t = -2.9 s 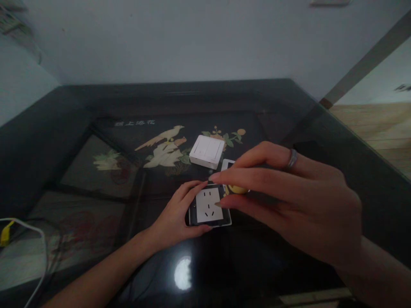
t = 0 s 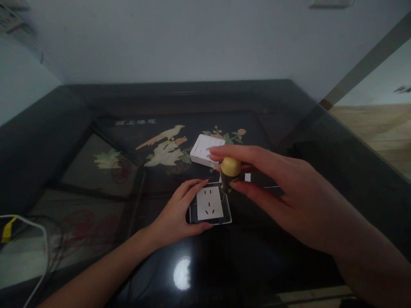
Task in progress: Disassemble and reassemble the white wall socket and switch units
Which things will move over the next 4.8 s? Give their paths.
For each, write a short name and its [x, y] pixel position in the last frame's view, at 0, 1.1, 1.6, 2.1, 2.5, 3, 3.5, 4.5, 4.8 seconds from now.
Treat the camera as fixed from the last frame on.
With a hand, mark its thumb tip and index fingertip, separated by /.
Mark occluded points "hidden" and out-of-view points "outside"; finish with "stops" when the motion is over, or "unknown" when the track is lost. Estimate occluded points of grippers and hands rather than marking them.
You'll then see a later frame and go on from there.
yellow and black screwdriver: [228, 178] [230, 166] [185, 175] [177, 173] [180, 173] [183, 175] [187, 180] [185, 178] [187, 174]
left hand: [209, 224]/[209, 182] [203, 203]/[205, 175] [188, 166]/[193, 155] [182, 161]/[186, 152] [183, 161]/[187, 152] [186, 166]/[195, 151] [189, 182]/[203, 164] [184, 183]/[209, 136] [202, 179]/[205, 159]
right hand: [231, 183]/[208, 157] [227, 172]/[225, 135] [215, 189]/[223, 148] [217, 223]/[206, 187] stops

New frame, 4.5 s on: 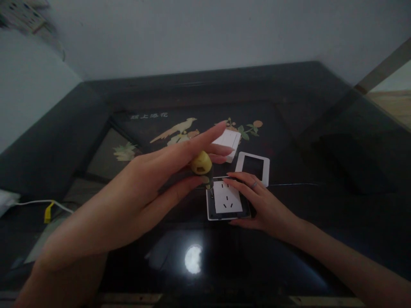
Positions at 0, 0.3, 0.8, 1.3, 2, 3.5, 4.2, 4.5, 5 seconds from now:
left hand: [204, 178]/[234, 125] [223, 174]/[227, 152] [222, 173]/[228, 155] [217, 174]/[226, 148] [218, 179]/[233, 152] [214, 171]/[226, 150] [209, 181]/[240, 142] [220, 180]/[232, 149] [222, 178]/[230, 161]

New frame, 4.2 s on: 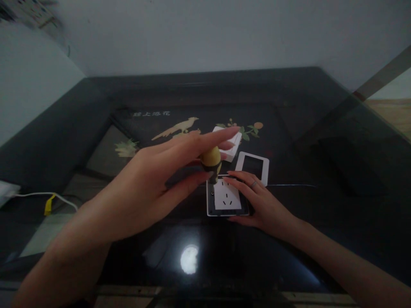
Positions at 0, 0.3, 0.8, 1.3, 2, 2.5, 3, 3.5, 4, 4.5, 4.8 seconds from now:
yellow and black screwdriver: [212, 167] [211, 165] [213, 169] [214, 168] [213, 169] [207, 168] [206, 179] [203, 177] [214, 178] [209, 176] [206, 171]
left hand: [213, 174]/[244, 137] [223, 175]/[236, 145] [225, 173]/[233, 156] [227, 175]/[235, 156] [215, 176]/[245, 150] [209, 173]/[238, 138] [211, 185]/[241, 160] [210, 183]/[235, 148] [219, 186]/[244, 163] [216, 186]/[236, 158] [217, 182]/[234, 157]
right hand: [230, 213]/[223, 179] [230, 215]/[224, 180] [230, 214]/[224, 182] [230, 215]/[224, 180] [230, 214]/[223, 180] [230, 214]/[223, 180] [230, 214]/[222, 179] [230, 214]/[222, 179] [230, 214]/[222, 180] [229, 215]/[222, 183] [231, 214]/[221, 188]

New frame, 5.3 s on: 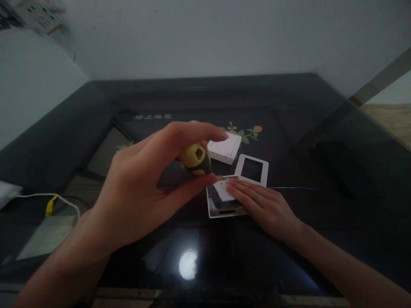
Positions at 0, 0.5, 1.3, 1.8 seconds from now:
yellow and black screwdriver: [198, 164] [183, 160] [194, 178] [193, 160]
white and dark gray socket module: [229, 192] [233, 190] [241, 181] [238, 184]
left hand: [212, 176]/[218, 140] [189, 148]/[187, 133] [202, 163]/[200, 155] [234, 194]/[236, 176]
right hand: [240, 202]/[226, 189] [252, 195]/[237, 186] [258, 180]/[243, 179] [257, 180]/[241, 184]

